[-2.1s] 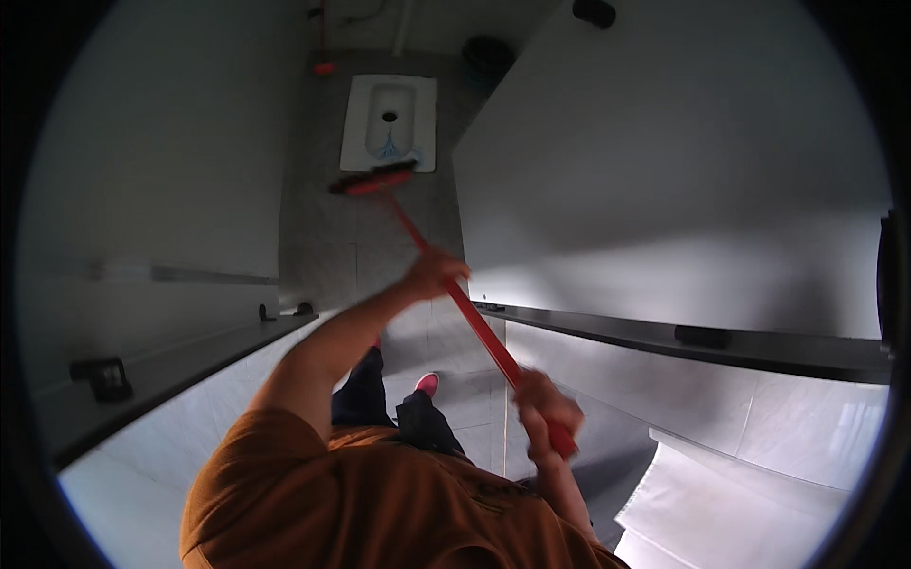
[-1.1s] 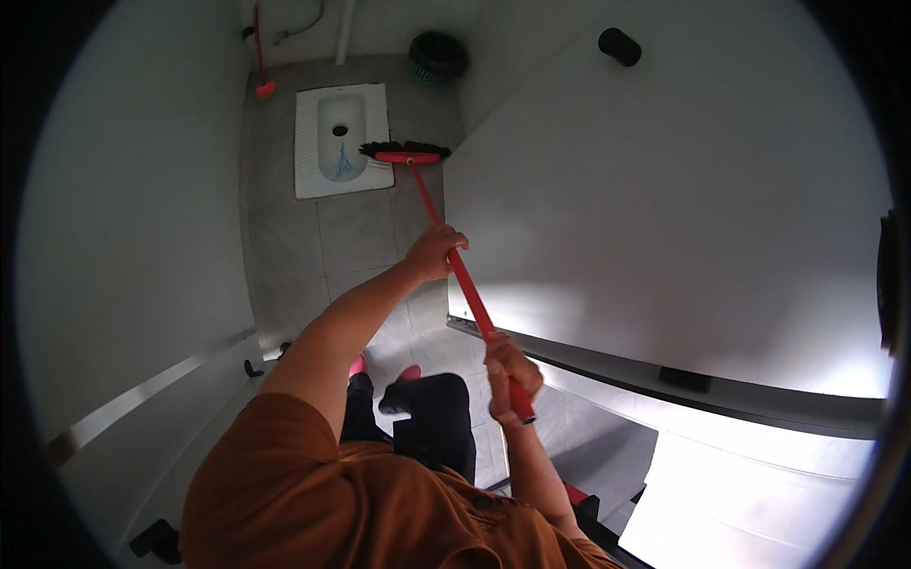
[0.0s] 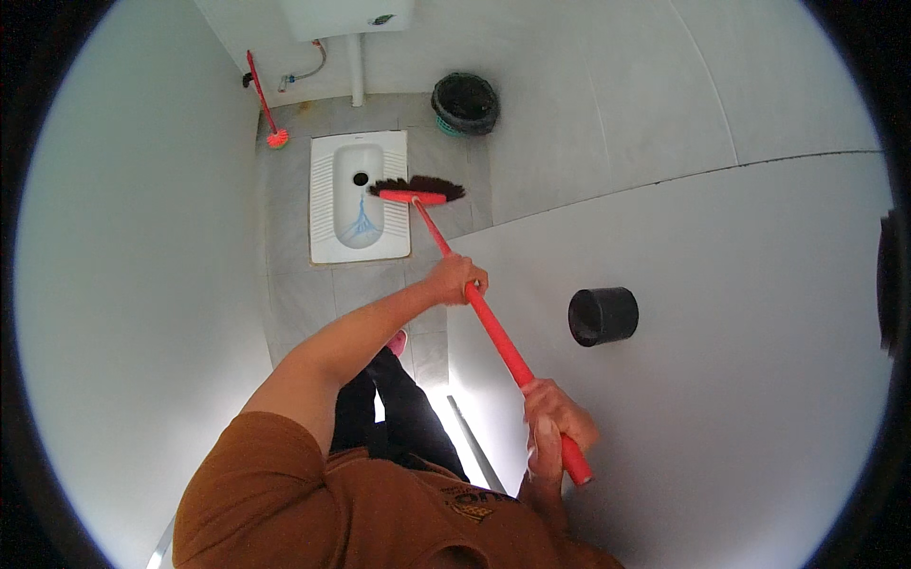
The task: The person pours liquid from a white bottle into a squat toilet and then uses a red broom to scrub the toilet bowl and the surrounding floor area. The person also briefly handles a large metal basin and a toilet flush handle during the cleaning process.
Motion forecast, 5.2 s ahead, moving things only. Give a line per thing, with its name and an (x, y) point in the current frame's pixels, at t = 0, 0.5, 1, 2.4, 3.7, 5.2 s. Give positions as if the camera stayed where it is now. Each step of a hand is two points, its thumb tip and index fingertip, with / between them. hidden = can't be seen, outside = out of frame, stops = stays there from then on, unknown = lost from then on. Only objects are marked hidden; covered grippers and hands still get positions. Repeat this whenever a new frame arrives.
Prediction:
red broom: (478, 303) (483, 283) (431, 153) (391, 162) (369, 151) (353, 150)
left hand: (474, 299)/(476, 291) (473, 297)/(477, 290) (436, 196)/(439, 187) (411, 188)/(411, 184) (391, 181)/(392, 178) (389, 179)/(389, 178)
right hand: (540, 433)/(541, 443) (558, 397)/(557, 414) (512, 154)/(506, 196) (412, 118)/(426, 140) (391, 87)/(409, 103) (313, 96)/(334, 96)

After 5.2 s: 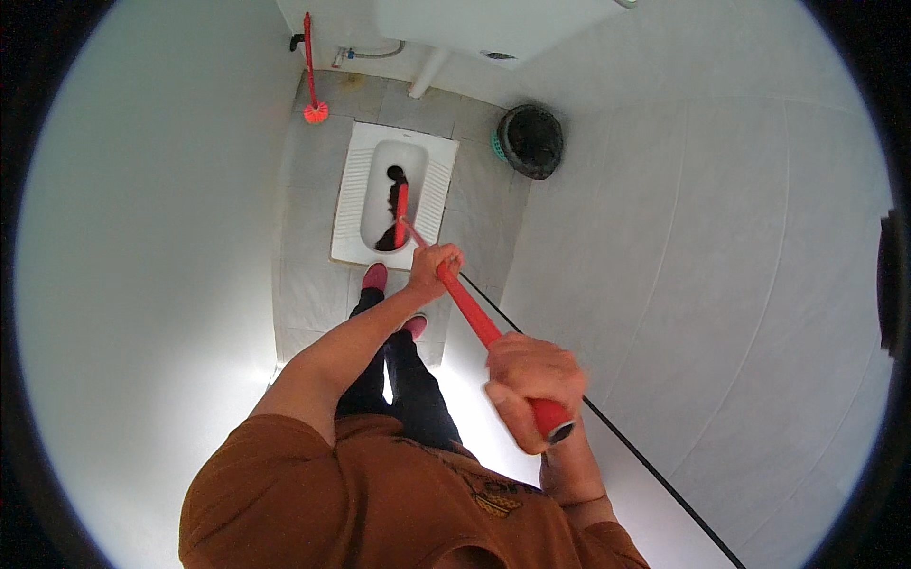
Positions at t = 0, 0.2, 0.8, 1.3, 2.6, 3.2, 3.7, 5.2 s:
red broom: (451, 282) (438, 260) (441, 265) (444, 264) (464, 258) (441, 308) (438, 328) (563, 302)
left hand: (456, 257)/(457, 258) (446, 229)/(448, 229) (450, 253)/(451, 250) (450, 243)/(450, 240) (471, 226)/(474, 220) (445, 265)/(446, 264) (440, 275)/(441, 273) (550, 275)/(554, 269)
right hand: (488, 384)/(512, 397) (430, 410)/(460, 408) (441, 365)/(470, 381) (464, 368)/(489, 376) (655, 472)/(638, 456) (597, 503)/(624, 483) (627, 521)/(640, 494) (698, 511)/(704, 506)

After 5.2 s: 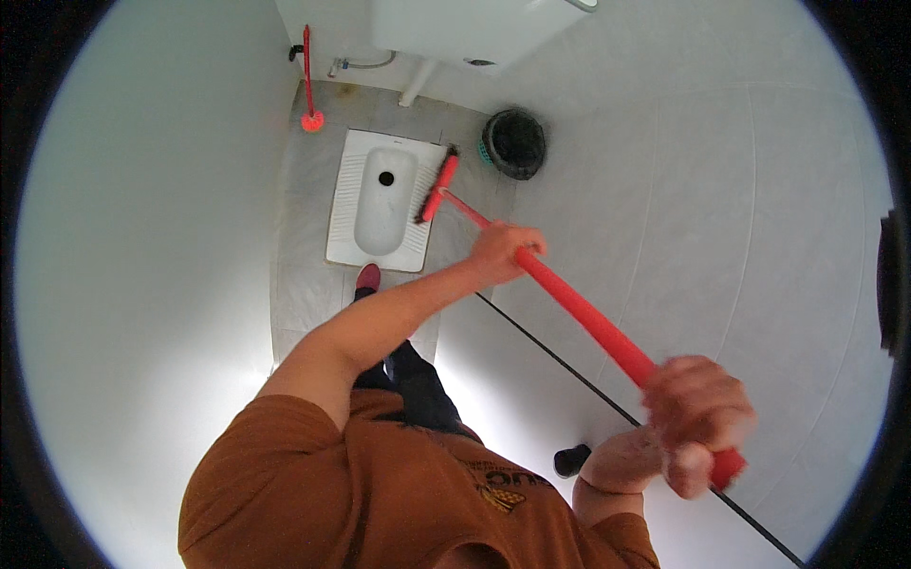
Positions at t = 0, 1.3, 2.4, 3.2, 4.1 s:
red broom: (534, 266) (549, 288) (574, 313) (515, 308) (533, 210)
left hand: (528, 256)/(531, 250) (538, 279)/(541, 274) (560, 303)/(562, 299) (501, 304)/(501, 294) (515, 205)/(521, 196)
right hand: (678, 425)/(687, 428) (671, 392)/(666, 403) (689, 435)/(673, 449) (648, 399)/(636, 415) (650, 334)/(637, 338)

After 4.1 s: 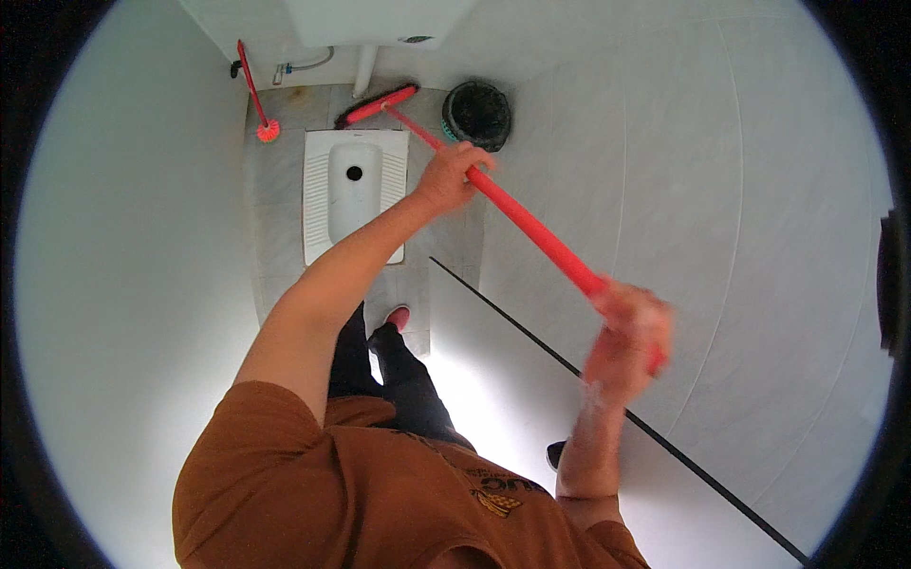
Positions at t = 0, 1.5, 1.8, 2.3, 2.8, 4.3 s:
red broom: (488, 188) (490, 218) (468, 185) (485, 181) (483, 196) (418, 238)
left hand: (478, 184)/(483, 173) (485, 209)/(480, 201) (464, 179)/(462, 172) (479, 185)/(479, 180) (475, 196)/(477, 192) (417, 228)/(415, 225)
right hand: (632, 323)/(617, 327) (668, 381)/(649, 393) (583, 296)/(577, 321) (588, 270)/(582, 298) (586, 303)/(582, 326) (479, 255)/(496, 281)

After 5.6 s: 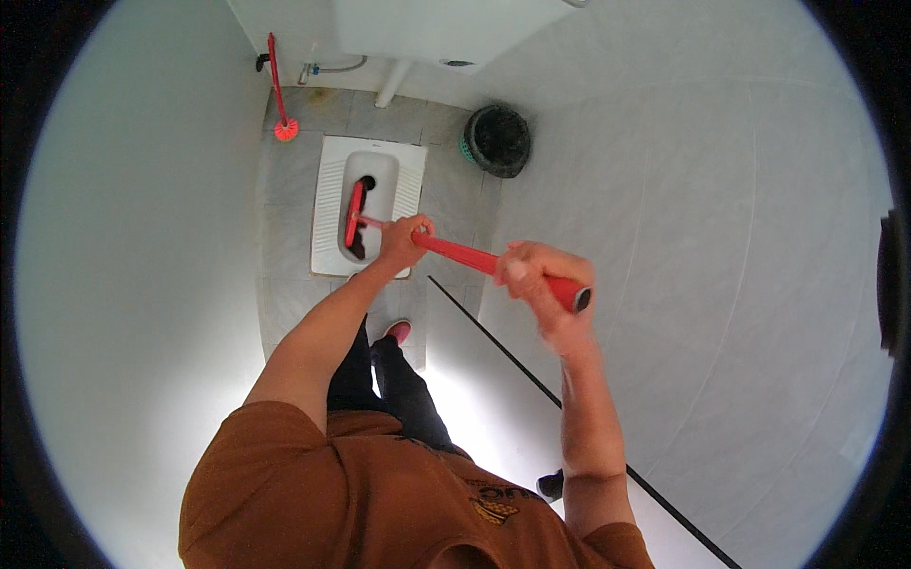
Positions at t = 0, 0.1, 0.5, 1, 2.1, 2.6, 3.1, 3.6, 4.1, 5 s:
red broom: (434, 245) (439, 247) (447, 260) (443, 254) (449, 313) (454, 344) (424, 336) (403, 322) (384, 303) (483, 228)
left hand: (431, 237)/(428, 233) (433, 238)/(431, 234) (430, 261)/(435, 254) (433, 250)/(436, 247) (452, 267)/(452, 267) (450, 278)/(450, 277) (429, 270)/(423, 269) (417, 264)/(411, 263) (413, 252)/(405, 248) (496, 214)/(498, 201)
right hand: (510, 263)/(518, 289) (528, 253)/(533, 283) (511, 273)/(515, 297) (558, 288)/(560, 315) (529, 478)/(563, 461) (514, 509)/(546, 484) (472, 494)/(471, 476) (442, 479)/(437, 458) (404, 465)/(407, 438) (777, 316)/(723, 333)

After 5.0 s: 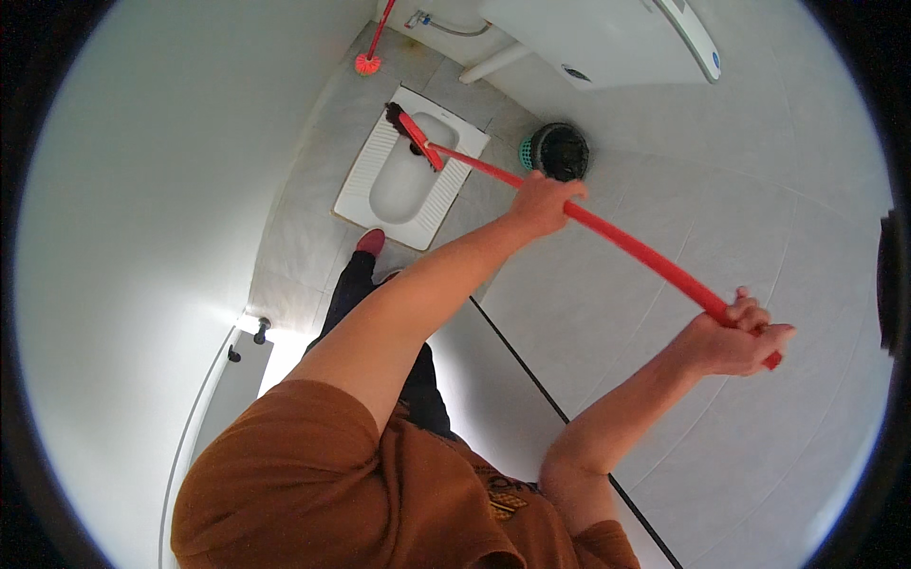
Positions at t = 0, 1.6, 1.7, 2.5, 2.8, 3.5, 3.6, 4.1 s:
red broom: (581, 215) (504, 253) (504, 252) (504, 238) (492, 236) (600, 255) (606, 254) (618, 247)
left hand: (571, 213)/(578, 203) (498, 238)/(501, 234) (497, 236)/(499, 233) (492, 222)/(495, 219) (481, 225)/(482, 223) (635, 13)/outside (635, 7)/outside (621, 2)/outside
right hand: (792, 340)/(756, 344) (658, 345)/(654, 368) (658, 338)/(654, 360) (569, 315)/(574, 340) (584, 315)/(586, 334) (649, 288)/(639, 312) (654, 288)/(642, 312) (654, 282)/(642, 303)

